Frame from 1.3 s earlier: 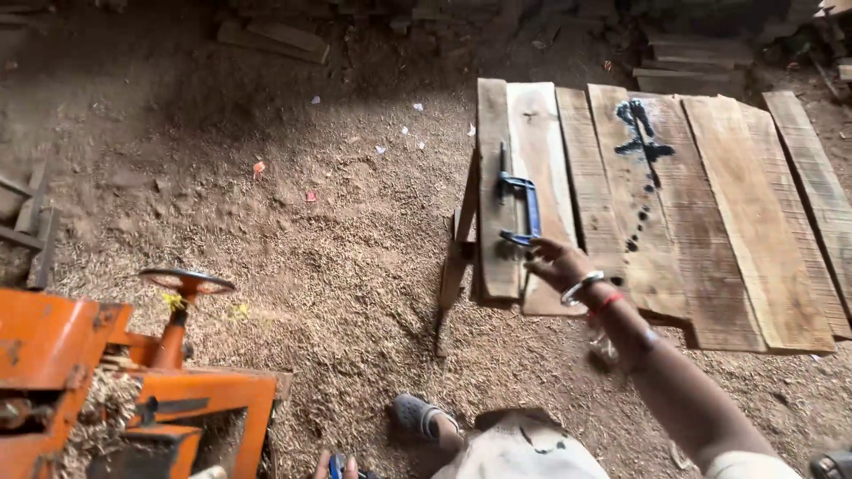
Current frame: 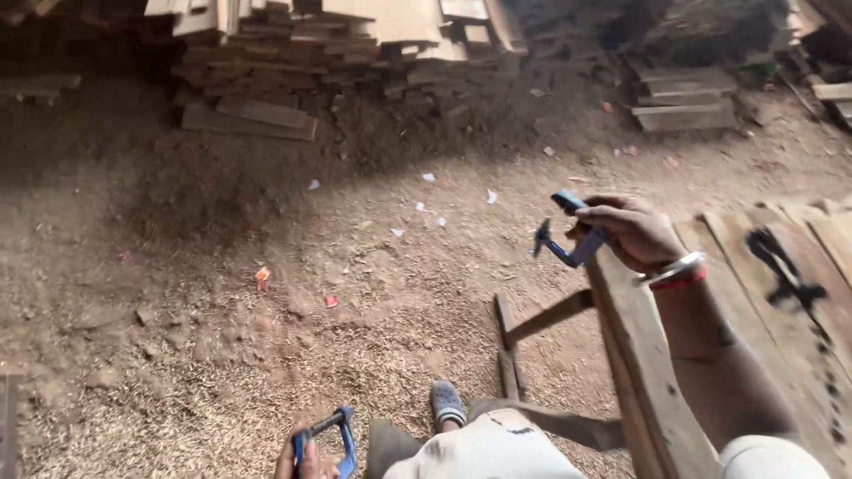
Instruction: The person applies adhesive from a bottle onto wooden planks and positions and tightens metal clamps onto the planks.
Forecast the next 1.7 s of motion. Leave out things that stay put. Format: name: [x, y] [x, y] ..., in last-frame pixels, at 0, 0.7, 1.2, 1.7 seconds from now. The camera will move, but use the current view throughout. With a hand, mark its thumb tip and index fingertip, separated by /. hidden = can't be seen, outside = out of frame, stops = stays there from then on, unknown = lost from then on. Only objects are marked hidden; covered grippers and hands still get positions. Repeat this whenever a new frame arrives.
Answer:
blue metal C-clamp: [572, 237] [384, 71] [259, 86] [99, 101]
blue metal C-clamp: [330, 443] [223, 281] [188, 144] [96, 140]
left hand: [313, 436]/[303, 416] [206, 272]/[194, 263] [144, 148]/[145, 147] [75, 129]/[53, 144]
right hand: [587, 212]/[574, 216] [407, 38]/[395, 50] [265, 70]/[259, 78] [105, 93]/[86, 100]

